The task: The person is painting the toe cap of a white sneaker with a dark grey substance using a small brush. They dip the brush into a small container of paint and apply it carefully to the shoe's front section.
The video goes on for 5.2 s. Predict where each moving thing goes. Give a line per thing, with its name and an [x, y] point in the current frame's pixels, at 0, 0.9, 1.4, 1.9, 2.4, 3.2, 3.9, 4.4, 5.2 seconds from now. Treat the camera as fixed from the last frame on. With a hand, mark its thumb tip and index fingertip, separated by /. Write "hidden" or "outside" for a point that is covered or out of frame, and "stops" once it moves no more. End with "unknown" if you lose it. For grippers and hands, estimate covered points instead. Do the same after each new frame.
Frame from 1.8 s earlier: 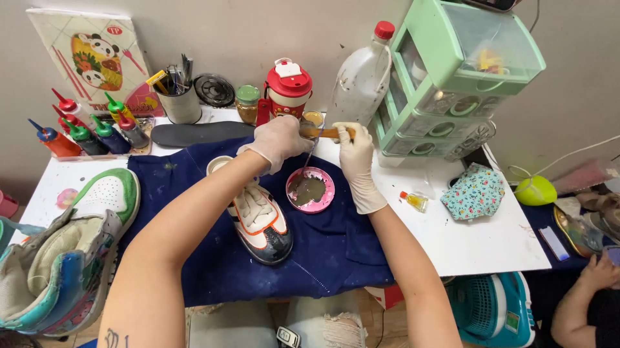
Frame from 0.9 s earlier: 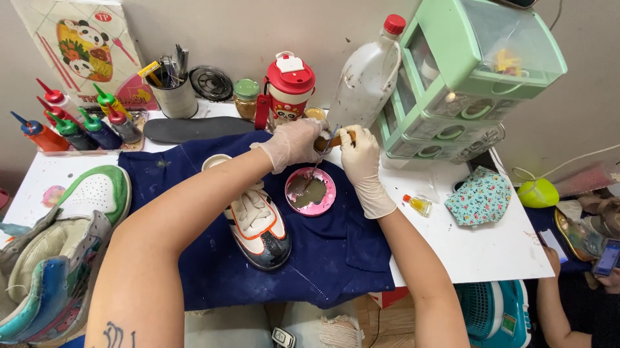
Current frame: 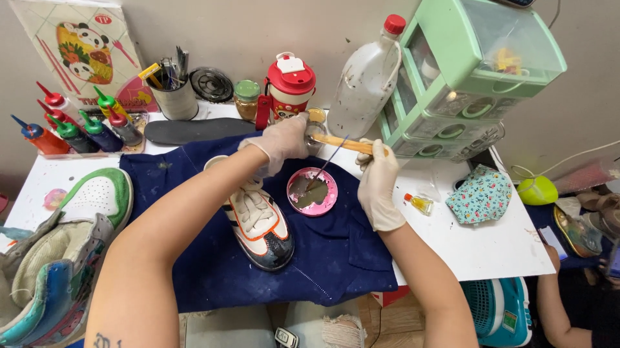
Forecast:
thin blue paintbrush: [328, 160] [324, 179] [321, 194] [341, 192] [339, 186] [350, 191] [337, 188] stops
wooden stirring stick: [349, 144] [348, 176] [327, 167] [326, 128] stops
left hand: [313, 149]/[308, 119] [342, 180]/[328, 172] [289, 141]/[263, 159] [264, 134]/[245, 159] [251, 134]/[236, 139] [263, 135]/[244, 132] [261, 138]/[226, 148] [264, 139]/[227, 149] [269, 144]/[227, 151]
right hand: [380, 140]/[366, 141] [348, 163]/[343, 168] [345, 152]/[339, 159] [360, 142]/[361, 139] [358, 189]/[350, 181] [338, 183]/[331, 184] [334, 185]/[327, 185] stops

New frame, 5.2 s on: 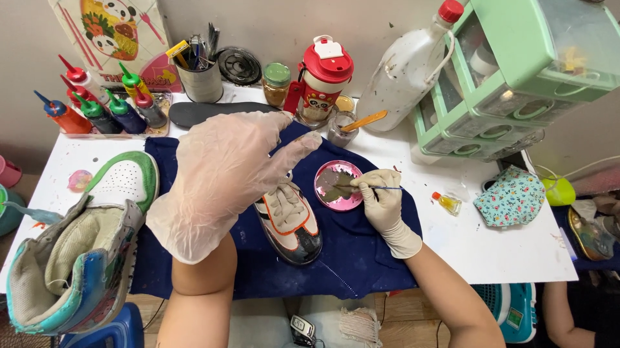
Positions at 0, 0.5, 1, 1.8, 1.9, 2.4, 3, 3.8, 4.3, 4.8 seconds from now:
thin blue paintbrush: [368, 188] [369, 187] [370, 188] [378, 178] [375, 183] [369, 194] [368, 198] [366, 196] [371, 184] [365, 185]
left hand: [316, 141]/[270, 146] [316, 141]/[275, 140] [316, 144]/[275, 139] [315, 142]/[275, 141] [315, 142]/[276, 140] [313, 144]/[274, 140] [315, 146]/[280, 135] [316, 147]/[274, 147] [317, 147]/[277, 144] [317, 146]/[279, 142]
right hand: [361, 180]/[357, 183] [361, 181]/[356, 183] [361, 183]/[355, 183] [369, 169]/[360, 176] [365, 173]/[356, 182] [354, 184]/[358, 189] [355, 187]/[355, 186] [353, 188]/[353, 186] [361, 177]/[357, 184] [356, 180]/[346, 183]

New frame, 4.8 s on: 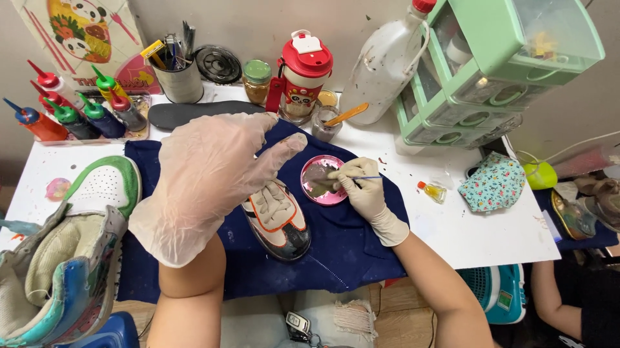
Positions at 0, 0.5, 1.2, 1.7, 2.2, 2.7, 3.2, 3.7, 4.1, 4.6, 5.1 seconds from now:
thin blue paintbrush: [351, 178] [354, 182] [354, 174] [355, 171] [360, 170] [356, 171] [370, 167] [375, 163] [362, 168] [371, 164] [360, 171]
left hand: [297, 140]/[260, 138] [296, 142]/[257, 143] [299, 145]/[264, 138] [300, 145]/[262, 142] [300, 149]/[263, 143] [303, 147]/[265, 140] [301, 150]/[267, 141] [299, 150]/[268, 133] stops
right hand: [341, 173]/[332, 176] [346, 177]/[337, 181] [346, 167]/[338, 177] [347, 165]/[341, 168] [351, 164]/[342, 174] [340, 167]/[335, 167] [365, 159]/[357, 167] [369, 155]/[359, 163] [354, 162]/[341, 172] [364, 155]/[357, 165] [348, 167]/[339, 172]

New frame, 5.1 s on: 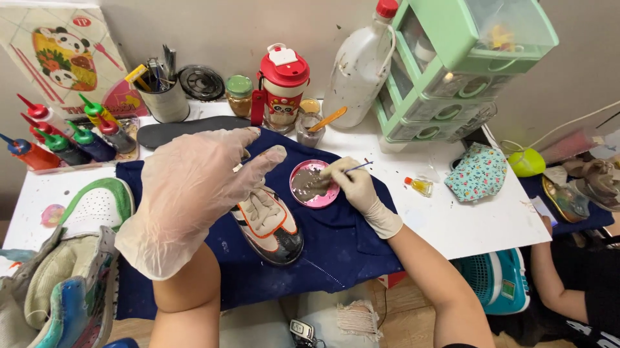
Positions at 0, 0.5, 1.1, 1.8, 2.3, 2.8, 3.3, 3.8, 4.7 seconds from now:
thin blue paintbrush: [344, 172] [353, 168] [345, 172] [343, 174] [344, 171] [345, 172] [346, 172] [352, 171] [358, 171]
left hand: [277, 154]/[247, 138] [273, 158]/[246, 138] [275, 158]/[247, 143] [280, 159]/[248, 153] [278, 158]/[247, 150] [279, 160]/[246, 154] [283, 160]/[255, 147] [281, 163]/[251, 150] [282, 164]/[250, 153]
right hand: [333, 169]/[324, 174] [345, 165]/[331, 176] [339, 167]/[331, 179] [332, 168]/[326, 180] [333, 167]/[326, 178] [334, 166]/[327, 176] [335, 167]/[329, 175] [340, 166]/[333, 176] [349, 164]/[342, 168]

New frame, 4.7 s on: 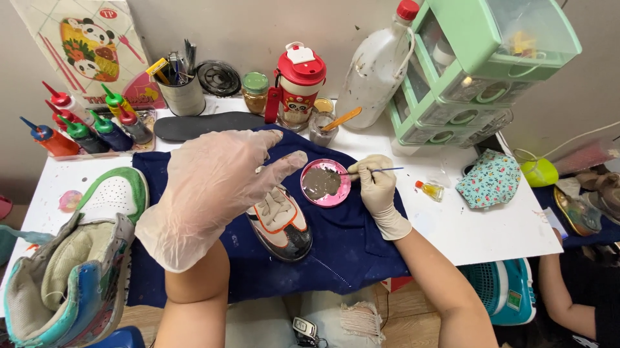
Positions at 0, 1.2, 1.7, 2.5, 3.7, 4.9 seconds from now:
white sneaker with orange trim and dark toe cap: [278, 220] [278, 220] [278, 220] [267, 217] [256, 208] [265, 192]
thin blue paintbrush: [370, 171] [359, 179] [359, 181] [361, 183] [352, 194] [357, 170]
left hand: [299, 159]/[267, 148] [295, 160]/[269, 138] [312, 166]/[288, 150] [267, 153]/[265, 152] [259, 168]/[240, 177] [260, 157]/[244, 168]
right hand: [361, 163]/[354, 168] [349, 173]/[342, 178] [349, 174]/[342, 171] [349, 176]/[343, 180] [333, 178]/[329, 172] [343, 164]/[339, 171]

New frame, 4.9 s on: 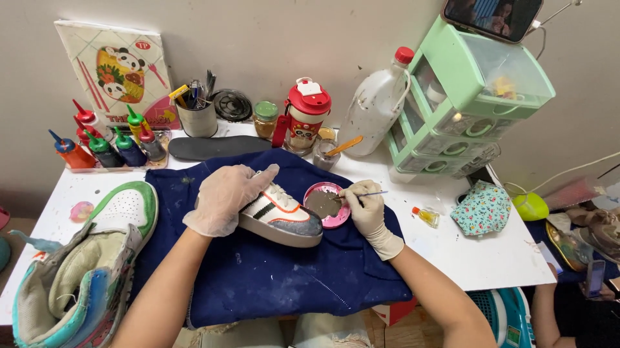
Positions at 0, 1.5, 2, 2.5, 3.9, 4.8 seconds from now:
thin blue paintbrush: [360, 194] [356, 192] [369, 197] [348, 219] [345, 264] [330, 261]
right hand: [347, 188]/[343, 195] [339, 189]/[335, 190] [351, 190]/[346, 193] [335, 211]/[333, 207] [316, 256]/[310, 246] [307, 247]/[302, 242]

